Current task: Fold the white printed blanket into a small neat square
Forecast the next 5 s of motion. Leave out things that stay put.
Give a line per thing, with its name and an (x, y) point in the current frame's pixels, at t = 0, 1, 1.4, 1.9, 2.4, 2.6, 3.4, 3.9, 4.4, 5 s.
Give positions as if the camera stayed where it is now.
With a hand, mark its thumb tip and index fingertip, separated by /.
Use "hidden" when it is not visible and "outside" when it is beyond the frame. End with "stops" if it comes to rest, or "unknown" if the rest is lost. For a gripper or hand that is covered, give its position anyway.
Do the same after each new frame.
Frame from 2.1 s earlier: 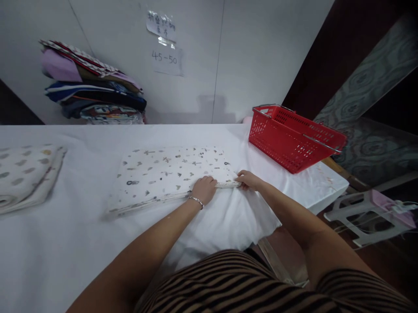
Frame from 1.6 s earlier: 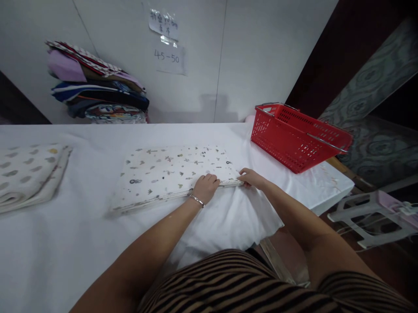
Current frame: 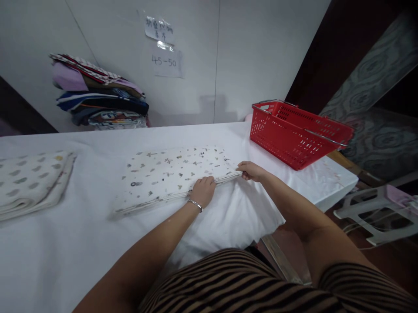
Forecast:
left hand: (212, 188)/(214, 188) (212, 191)/(215, 191) (212, 188)/(214, 186) (208, 190)/(212, 187) (182, 196)/(189, 190) (175, 198)/(185, 192) (194, 195)/(195, 192) (191, 192)/(193, 194) (193, 196)/(195, 192) (189, 193)/(193, 195)
right hand: (235, 170)/(239, 168) (238, 181)/(237, 176) (221, 190)/(216, 185) (217, 190)/(216, 189) (217, 188)/(215, 188) stops

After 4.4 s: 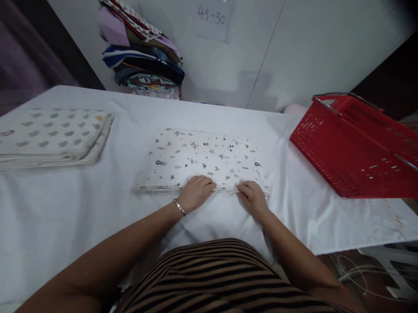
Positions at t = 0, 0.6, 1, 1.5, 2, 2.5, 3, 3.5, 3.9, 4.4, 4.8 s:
left hand: (213, 191)/(215, 187) (209, 187)/(212, 189) (215, 192)/(214, 191) (214, 191)/(217, 193) (214, 189)/(216, 190) (214, 190)/(216, 192) (214, 194)/(216, 197) stops
right hand: (240, 191)/(235, 187) (240, 191)/(235, 187) (240, 191)/(235, 186) (238, 192)/(234, 185) (232, 192)/(231, 184) (236, 193)/(232, 193) (236, 196)/(234, 198) (237, 196)/(234, 198) (237, 196)/(234, 197) (234, 195)/(228, 187) (221, 193)/(217, 188)

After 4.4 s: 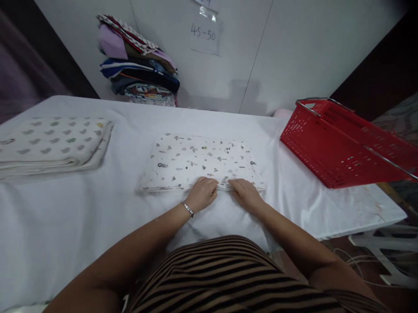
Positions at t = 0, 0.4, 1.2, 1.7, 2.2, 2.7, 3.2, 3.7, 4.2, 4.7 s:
white blanket with small mixed prints: (204, 163) (207, 165) (207, 169) (209, 170) (208, 172) (207, 173) (208, 175) (209, 175) (211, 174) (212, 175)
left hand: (214, 190)/(217, 191) (215, 192)/(216, 192) (207, 192)/(206, 193) (204, 193)/(205, 194) (202, 193)/(202, 193) (191, 196)/(191, 197) (189, 199)/(190, 200) (162, 196)/(164, 194) (141, 190)/(137, 196) (137, 193)/(138, 195)
right hand: (232, 191)/(227, 183) (221, 190)/(217, 185) (220, 190)/(219, 188) (217, 193)/(213, 187) (212, 191)/(209, 187) (211, 193)/(206, 188) (209, 197)/(202, 193) (206, 198)/(199, 195) stops

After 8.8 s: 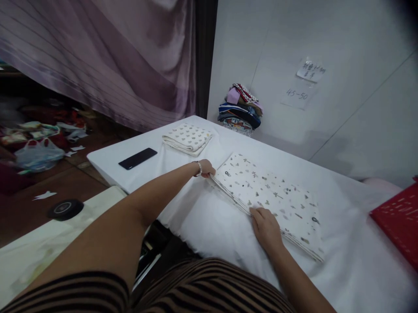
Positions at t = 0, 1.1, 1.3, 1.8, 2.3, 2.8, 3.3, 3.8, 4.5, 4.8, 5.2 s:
white blanket with small mixed prints: (268, 197) (265, 195) (265, 196) (265, 197) (262, 192) (260, 186) (256, 190) (251, 192) (252, 191) (252, 187) (253, 187)
left hand: (214, 176)/(212, 177) (213, 179)/(208, 180) (211, 180)/(208, 181) (210, 179)/(215, 176) (211, 185)/(218, 188) (210, 183)/(215, 186) (208, 183)/(214, 186) (209, 183)/(213, 186) (211, 180)/(213, 184) stops
right hand: (254, 217)/(250, 210) (256, 217)/(249, 211) (255, 219)/(249, 212) (253, 219)/(247, 214) (251, 207)/(244, 205) (220, 180)/(217, 171) (226, 166)/(228, 159) (230, 160)/(233, 154) (239, 170)/(242, 163) (257, 176)/(257, 169) (268, 180)/(268, 172)

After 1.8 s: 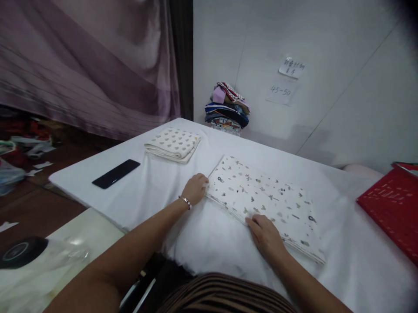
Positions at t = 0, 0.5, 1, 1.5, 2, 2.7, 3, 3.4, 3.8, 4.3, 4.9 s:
white blanket with small mixed prints: (263, 200) (259, 196) (256, 189) (252, 193) (247, 196) (249, 195) (248, 190) (249, 190) (250, 190) (251, 188) (256, 192)
left hand: (203, 187)/(209, 183) (205, 193)/(213, 196) (203, 192)/(209, 195) (202, 192)/(208, 195) (202, 192)/(207, 195) (204, 188)/(207, 192) (205, 188)/(207, 191) stops
right hand: (253, 226)/(245, 220) (249, 214)/(242, 212) (214, 187)/(210, 178) (219, 171)/(220, 162) (222, 163)/(225, 157) (233, 174)/(235, 165) (252, 178)/(251, 170) (263, 181)/(262, 172) (273, 184)/(273, 176) (284, 189)/(285, 182) (312, 232)/(305, 223)

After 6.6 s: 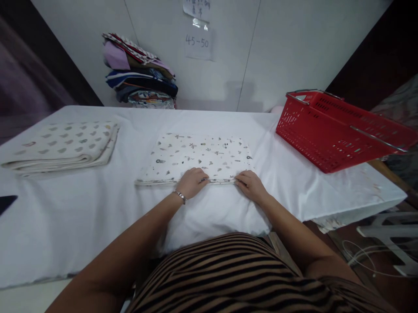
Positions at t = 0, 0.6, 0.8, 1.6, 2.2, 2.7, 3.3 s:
left hand: (209, 180)/(208, 181) (209, 178)/(209, 181) (210, 178)/(209, 182) (212, 182)/(209, 183) (212, 182)/(209, 185) (210, 178)/(210, 181) (220, 180)/(220, 185)

